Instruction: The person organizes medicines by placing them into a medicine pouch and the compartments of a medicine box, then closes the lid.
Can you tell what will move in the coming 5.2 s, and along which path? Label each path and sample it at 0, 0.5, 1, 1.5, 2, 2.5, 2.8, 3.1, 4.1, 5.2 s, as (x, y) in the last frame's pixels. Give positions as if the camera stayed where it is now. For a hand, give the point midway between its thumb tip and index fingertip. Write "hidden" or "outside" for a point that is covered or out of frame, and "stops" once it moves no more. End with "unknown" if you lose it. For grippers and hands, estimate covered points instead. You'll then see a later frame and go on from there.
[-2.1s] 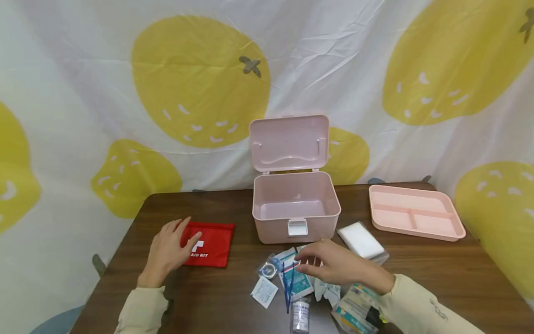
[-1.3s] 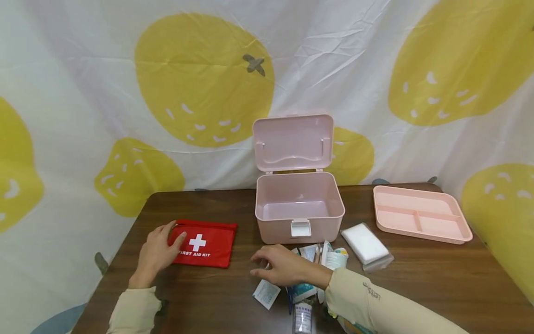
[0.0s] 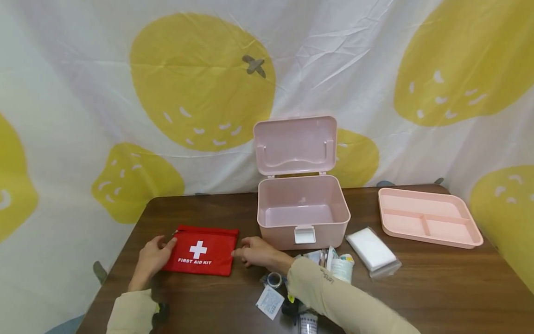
red first aid pouch: (202, 250) (203, 251) (204, 253) (205, 255) (211, 257) (216, 257) (220, 259) (224, 261) (231, 261) (232, 263)
left hand: (177, 235) (182, 239) (184, 243) (186, 244) (189, 245) (191, 246) (193, 249) (195, 253) (197, 263) (215, 246)
right hand: (241, 243) (238, 245) (240, 244) (243, 249) (249, 249) (255, 248) (259, 248) (261, 248) (268, 246) (271, 247)

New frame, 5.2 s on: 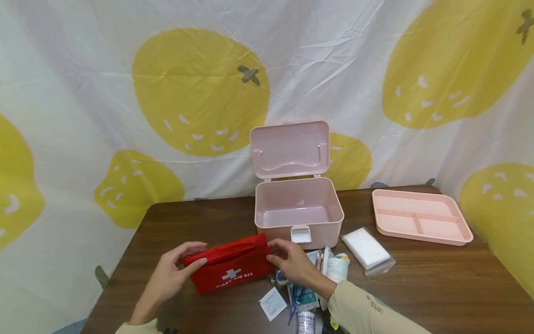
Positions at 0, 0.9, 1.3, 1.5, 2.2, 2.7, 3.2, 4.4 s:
left hand: (214, 248) (220, 258) (221, 260) (221, 260) (223, 263) (227, 262) (229, 259) (226, 257)
right hand: (269, 248) (254, 257) (243, 259) (242, 262) (240, 268) (241, 276) (246, 282) (275, 260)

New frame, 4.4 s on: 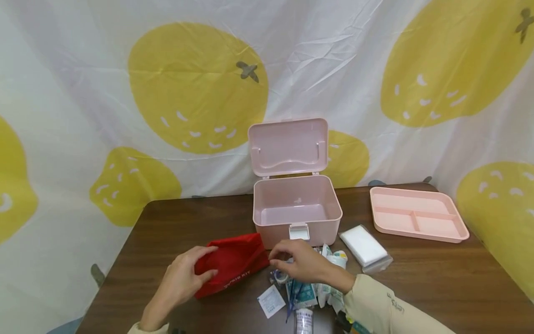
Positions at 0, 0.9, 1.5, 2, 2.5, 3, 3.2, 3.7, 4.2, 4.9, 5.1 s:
tape roll in clear wrapper: (280, 276) (281, 274) (284, 276) (283, 269) (270, 262) (248, 251) (239, 251) (234, 257) (235, 260) stops
right hand: (273, 257) (280, 263) (286, 268) (284, 262) (272, 254) (250, 245) (243, 246) (237, 252) (239, 256) (240, 259) (241, 260)

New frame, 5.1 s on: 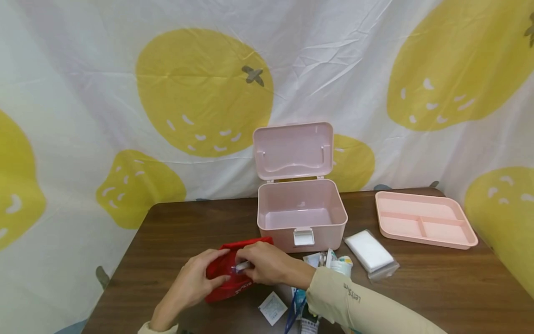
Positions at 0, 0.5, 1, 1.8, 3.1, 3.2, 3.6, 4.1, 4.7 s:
small white square sachet: (272, 308) (272, 308) (272, 308) (272, 308) (272, 309) (271, 308) (270, 300) (268, 292) (268, 273)
right hand: (245, 264) (245, 263) (259, 261) (275, 287) (276, 296) (275, 295) (274, 286) (275, 282) (274, 267)

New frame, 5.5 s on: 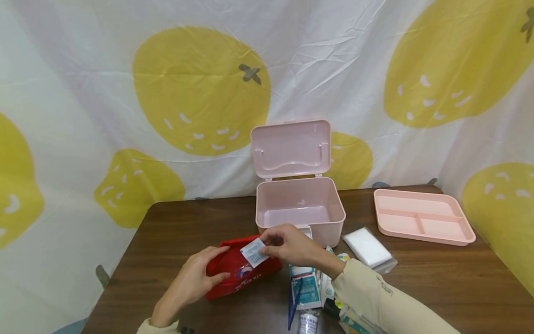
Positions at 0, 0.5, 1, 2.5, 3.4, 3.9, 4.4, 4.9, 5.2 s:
small white square sachet: (255, 252) (246, 250) (243, 251) hidden hidden hidden hidden hidden hidden
right hand: (262, 246) (253, 243) (251, 244) (252, 251) (282, 252) (297, 260) (309, 260) stops

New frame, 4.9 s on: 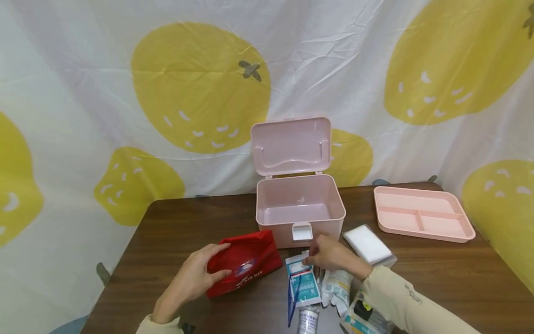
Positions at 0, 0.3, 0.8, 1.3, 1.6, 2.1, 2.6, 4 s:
teal and white flat packet: (303, 279) (302, 280) (305, 276) (305, 274) (307, 274) (308, 268) (300, 255) (251, 234)
right hand: (308, 258) (306, 259) (305, 253) (304, 251) (305, 252) (309, 243) (301, 234) (252, 219)

